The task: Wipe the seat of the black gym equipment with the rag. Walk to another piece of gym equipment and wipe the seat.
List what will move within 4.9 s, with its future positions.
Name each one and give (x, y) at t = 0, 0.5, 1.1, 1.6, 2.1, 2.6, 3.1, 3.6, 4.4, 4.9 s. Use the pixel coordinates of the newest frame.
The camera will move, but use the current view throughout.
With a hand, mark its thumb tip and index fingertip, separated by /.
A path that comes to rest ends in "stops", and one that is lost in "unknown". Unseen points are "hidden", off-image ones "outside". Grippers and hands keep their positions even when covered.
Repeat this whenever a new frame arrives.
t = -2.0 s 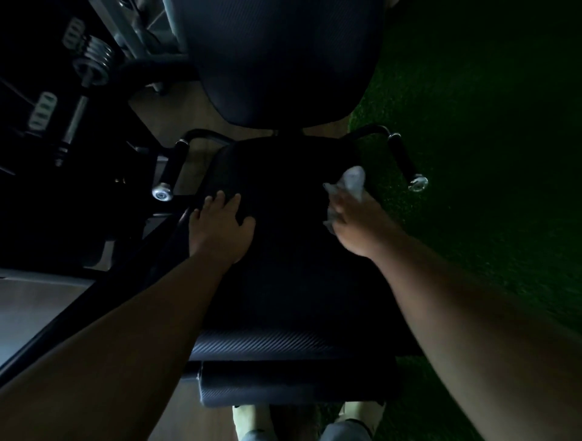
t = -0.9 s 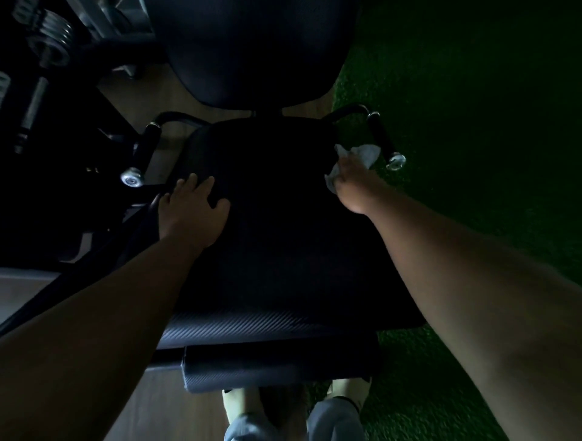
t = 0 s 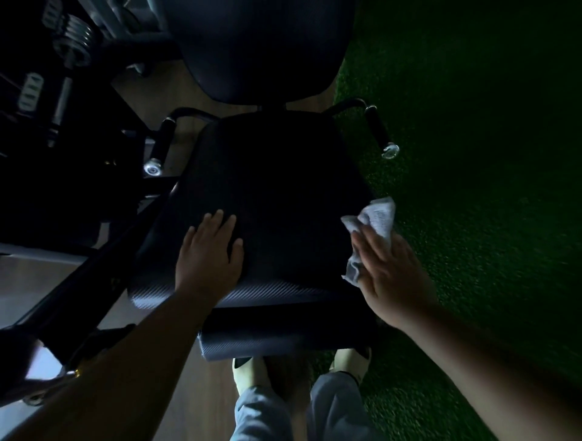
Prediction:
grey rag: (371, 229) (294, 241) (201, 246) (212, 228) (163, 242) (163, 250) (201, 183) (205, 199) (243, 321) hidden
left hand: (236, 240)/(229, 217) (204, 251)/(197, 228) (150, 261)/(144, 241) (237, 250)/(227, 218) (176, 261)/(162, 232) (189, 271)/(176, 245) (217, 202)/(211, 179) (225, 222)/(231, 204) (183, 305)/(223, 267) unknown
right hand: (354, 267)/(356, 232) (291, 285)/(288, 245) (203, 289)/(189, 248) (264, 229)/(265, 197) (267, 225)/(271, 196) (268, 226)/(272, 197) (267, 226)/(272, 197) (268, 226)/(272, 199) (236, 252)/(222, 273) unknown

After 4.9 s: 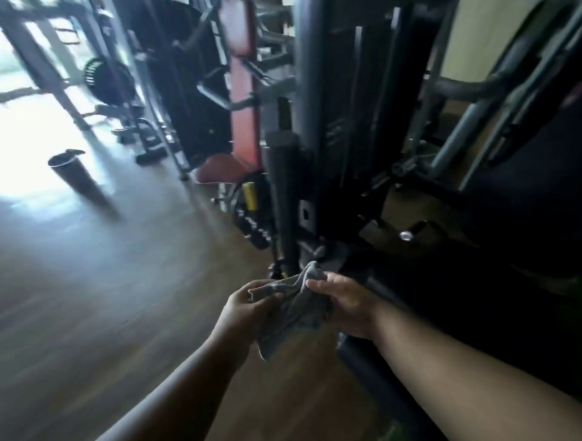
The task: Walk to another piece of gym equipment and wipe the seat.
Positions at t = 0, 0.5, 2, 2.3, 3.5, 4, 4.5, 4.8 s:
grey rag: (291, 305) outside outside outside outside outside outside (3, 52)
left hand: (284, 300)/(283, 290) outside outside outside outside outside outside outside
right hand: (303, 288)/(296, 289) outside outside outside outside outside outside outside/(5, 52)

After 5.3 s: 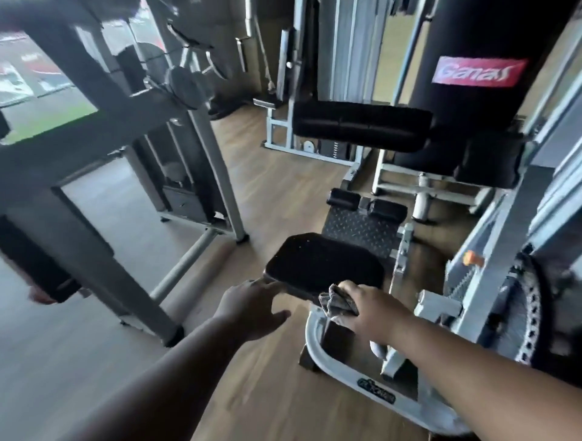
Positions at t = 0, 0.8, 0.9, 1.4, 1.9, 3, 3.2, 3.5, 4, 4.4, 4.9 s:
grey rag: (337, 304) (364, 279) (366, 288) (357, 293) (356, 287) (366, 287) (361, 272) (360, 282) (347, 276) (343, 260) (339, 256)
left hand: (294, 307)/(291, 283) (317, 271)/(316, 263) (315, 274)/(313, 265) (318, 287)/(311, 276) stops
right hand: (338, 316)/(343, 299) (350, 295)/(351, 279) (343, 303)/(348, 292) (338, 293)/(352, 279) (344, 288)/(353, 275) (360, 282)/(364, 270) (347, 271)/(352, 259) (355, 280)/(358, 269) (345, 274)/(347, 264) (336, 262)/(338, 251) (331, 255)/(331, 244)

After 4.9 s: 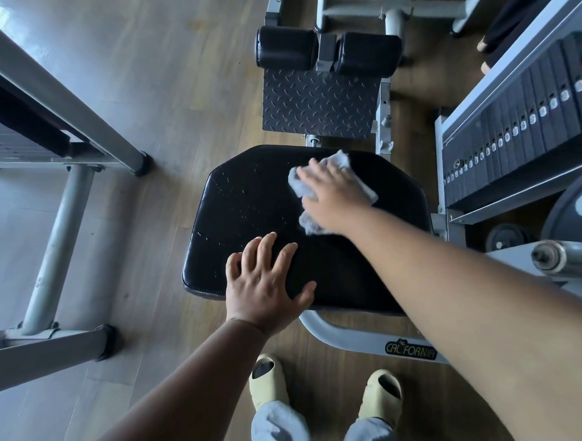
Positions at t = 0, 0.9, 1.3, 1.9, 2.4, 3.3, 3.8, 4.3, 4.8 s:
grey rag: (327, 189) (339, 226) (334, 249) (288, 262) (245, 254) (221, 246) (228, 239) (229, 247) (238, 197)
left hand: (308, 282)/(287, 246) (365, 243)/(356, 216) (361, 270)/(352, 241) (309, 280)/(305, 252) (276, 269)/(273, 243) (250, 252)/(240, 226) (252, 247)/(250, 220) (258, 249)/(245, 222) (271, 201)/(257, 177)
right hand: (310, 192)/(303, 165) (391, 230)/(391, 200) (384, 231)/(387, 200) (335, 231)/(345, 197) (331, 235)/(333, 201) (340, 228)/(336, 200) (339, 228)/(336, 200) (341, 228)/(336, 199) (321, 194)/(332, 169)

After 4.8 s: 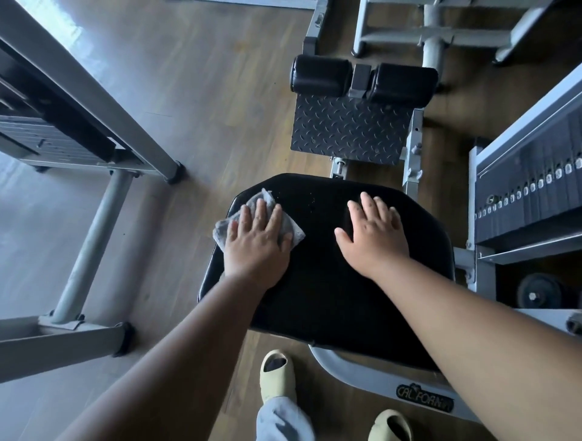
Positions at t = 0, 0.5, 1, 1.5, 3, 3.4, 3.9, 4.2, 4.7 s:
grey rag: (258, 224) (256, 196) (259, 194) (273, 190) (361, 212) (374, 221) (361, 258) (350, 267) (355, 213)
left hand: (289, 232)/(278, 205) (279, 196)/(270, 173) (279, 194)/(272, 171) (298, 186)/(295, 166) (390, 227)/(393, 203) (407, 233)/(410, 207) (390, 277)/(387, 240) (307, 226)/(312, 208) (287, 243)/(276, 212)
right hand: (340, 228)/(353, 203) (339, 223)/(355, 194) (340, 222)/(355, 194) (347, 221)/(357, 193) (409, 253)/(435, 222) (418, 265)/(443, 234) (429, 266)/(442, 231) (330, 276)/(333, 235) (321, 217)/(328, 189)

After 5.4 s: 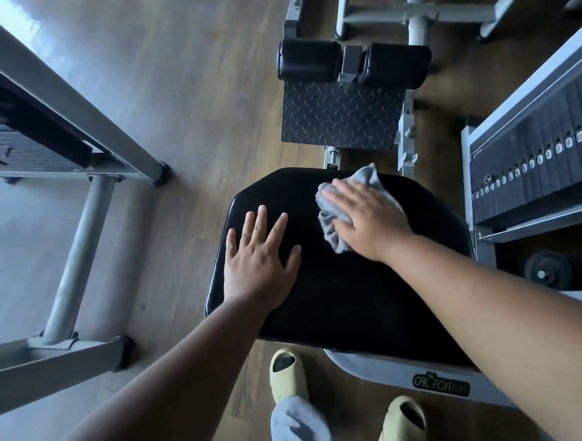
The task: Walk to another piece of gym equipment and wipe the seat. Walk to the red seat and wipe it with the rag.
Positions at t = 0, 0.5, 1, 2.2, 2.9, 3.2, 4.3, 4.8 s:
grey rag: (355, 206) (389, 208) (413, 229) (285, 295) (233, 267) (245, 209) hidden hidden
left hand: (295, 245)/(279, 212) (293, 244)/(271, 212) (295, 245)/(274, 213) (238, 285)/(239, 256) (264, 269)/(245, 229) (277, 215)/(273, 186) unknown
right hand: (336, 214)/(327, 187) (373, 217)/(365, 187) (384, 231)/(386, 203) (270, 292)/(274, 244) (361, 278)/(376, 240) (362, 276)/(376, 238) unknown

